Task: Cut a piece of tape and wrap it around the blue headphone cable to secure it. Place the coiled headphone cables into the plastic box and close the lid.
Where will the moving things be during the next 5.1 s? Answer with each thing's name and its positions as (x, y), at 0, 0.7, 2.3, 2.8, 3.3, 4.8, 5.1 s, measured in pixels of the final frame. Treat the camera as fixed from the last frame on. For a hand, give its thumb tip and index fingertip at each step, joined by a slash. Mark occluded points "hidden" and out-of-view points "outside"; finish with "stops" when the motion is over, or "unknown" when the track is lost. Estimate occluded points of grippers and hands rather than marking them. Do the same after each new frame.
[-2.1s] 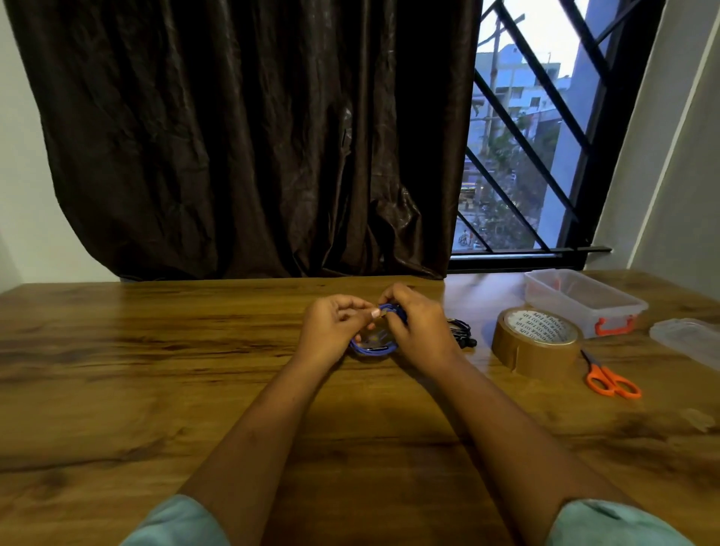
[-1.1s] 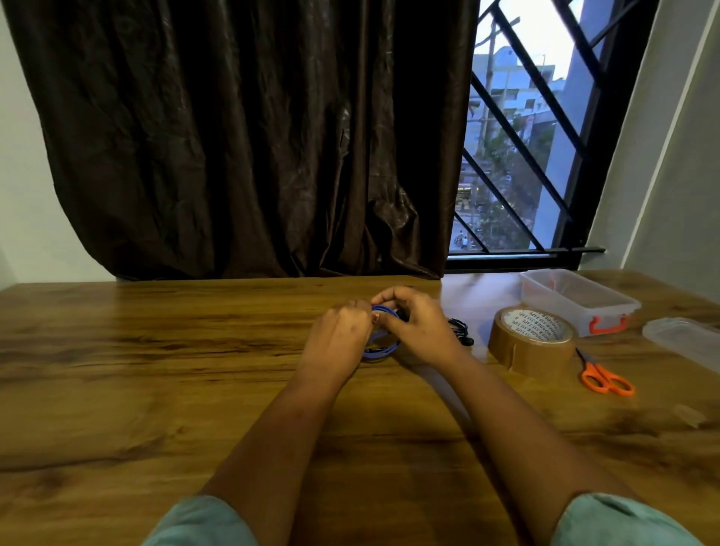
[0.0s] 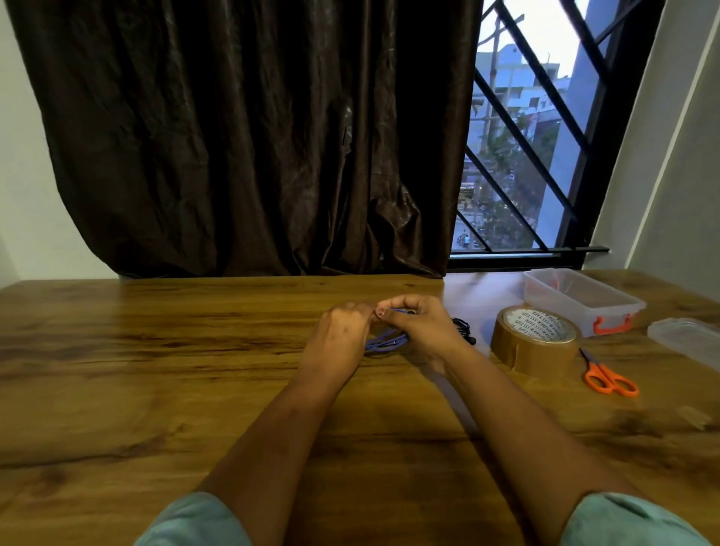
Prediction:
clear plastic box with red latches: (583, 301) (583, 301) (583, 301) (583, 301) (547, 257) (373, 306) (373, 306)
left hand: (368, 311)/(375, 304) (370, 316)/(377, 311) (370, 314)/(376, 313) (484, 254)/(490, 257) (438, 249)/(446, 253) (376, 333)/(363, 333) (364, 320)/(362, 323)
right hand: (374, 312)/(372, 311) (380, 308)/(371, 306) (415, 295)/(408, 307) (527, 245)/(527, 247) (577, 251)/(566, 255) (402, 333)/(410, 344) (401, 335)/(405, 332)

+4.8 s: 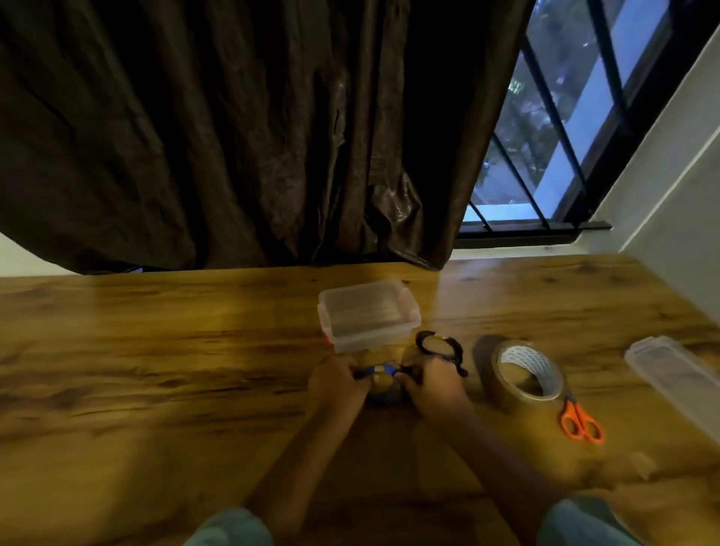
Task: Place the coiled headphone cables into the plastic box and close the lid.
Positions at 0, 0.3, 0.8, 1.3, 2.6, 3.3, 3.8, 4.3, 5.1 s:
coiled blue headphone cable: (384, 383) (379, 381) (371, 312) (371, 313) (359, 319) stops
coiled black headphone cable: (440, 350) (440, 350) hidden hidden (405, 336) (373, 321) stops
left hand: (373, 369)/(360, 362) (361, 359)/(359, 358) (349, 288)/(345, 286) (344, 292)/(346, 296) (380, 325)/(384, 343) (334, 305)/(340, 305) (340, 302)/(339, 300) (422, 295)/(427, 300) (662, 373)/(641, 357)
right hand: (398, 368)/(405, 373) (397, 375)/(402, 380) (381, 298)/(388, 300) (385, 307)/(386, 305) (416, 322)/(410, 317) (378, 304)/(383, 302) (392, 305)/(391, 303) (436, 292)/(427, 292) (719, 423)/outside

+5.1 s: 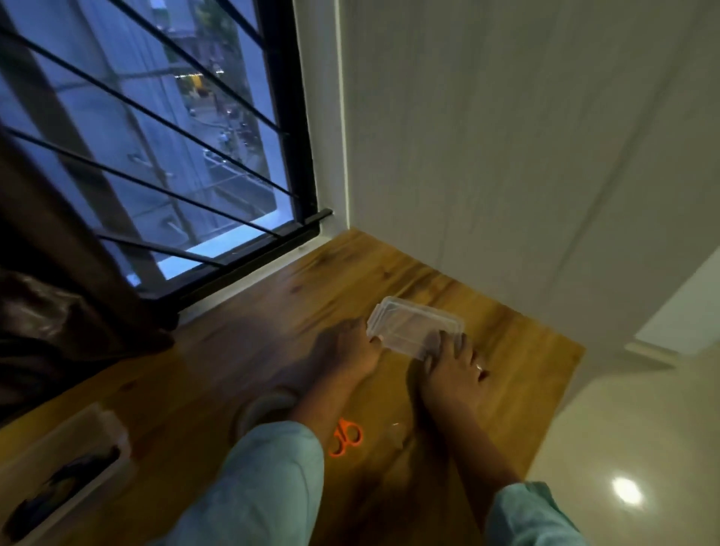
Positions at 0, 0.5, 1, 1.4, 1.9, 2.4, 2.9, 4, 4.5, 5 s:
clear plastic box with red latches: (61, 480) (61, 480) (61, 480) (61, 480) (61, 480) (61, 480) (48, 497) (28, 505) (14, 523) (14, 523)
clear plastic lid: (415, 329) (393, 317) (231, 328) (48, 465) (41, 480) (40, 485) (32, 488) (21, 494) (14, 507) (14, 507)
roll of brown tape: (268, 411) (268, 411) (268, 411) (268, 411) (268, 411) (268, 411) (268, 411) (268, 411) (268, 411) (264, 445)
left hand: (385, 339)/(373, 328) (350, 305)/(353, 317) (117, 321)/(170, 340) outside outside outside outside outside (136, 474)/(136, 447) (207, 464)/(215, 447)
right hand: (432, 353)/(449, 331) (427, 336)/(435, 314) (296, 313)/(293, 301) (134, 391)/(127, 409) (109, 438)/(109, 436) (98, 445)/(99, 440) (98, 449)/(120, 445) (107, 440)/(115, 442) (264, 384)/(277, 361) (290, 419)/(292, 417)

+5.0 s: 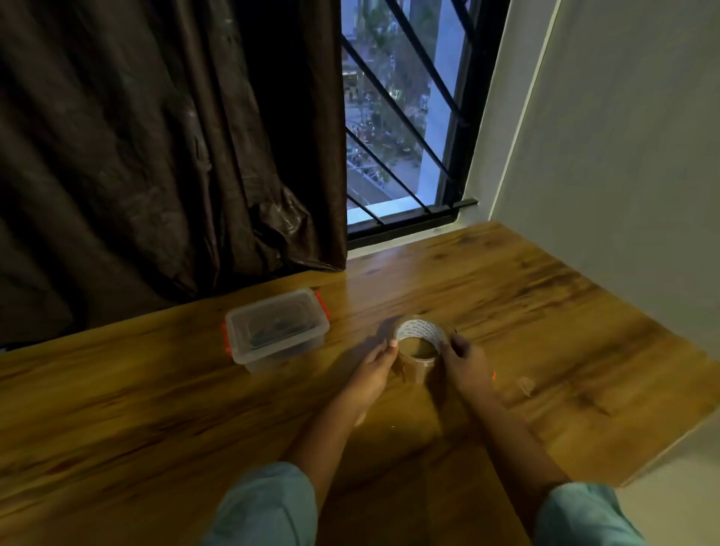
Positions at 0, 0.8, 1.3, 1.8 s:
roll of brown tape: (419, 350) (267, 411) (257, 419) (257, 419)
orange-handled scissors: (493, 375) (493, 375) (463, 349) (402, 372)
left hand: (398, 336)/(389, 336) (222, 405)/(240, 402) (370, 370)/(349, 337) (397, 392)/(393, 372)
right hand: (440, 339)/(437, 342) (295, 407)/(289, 394) (437, 373)/(447, 347) (397, 397)/(396, 372)

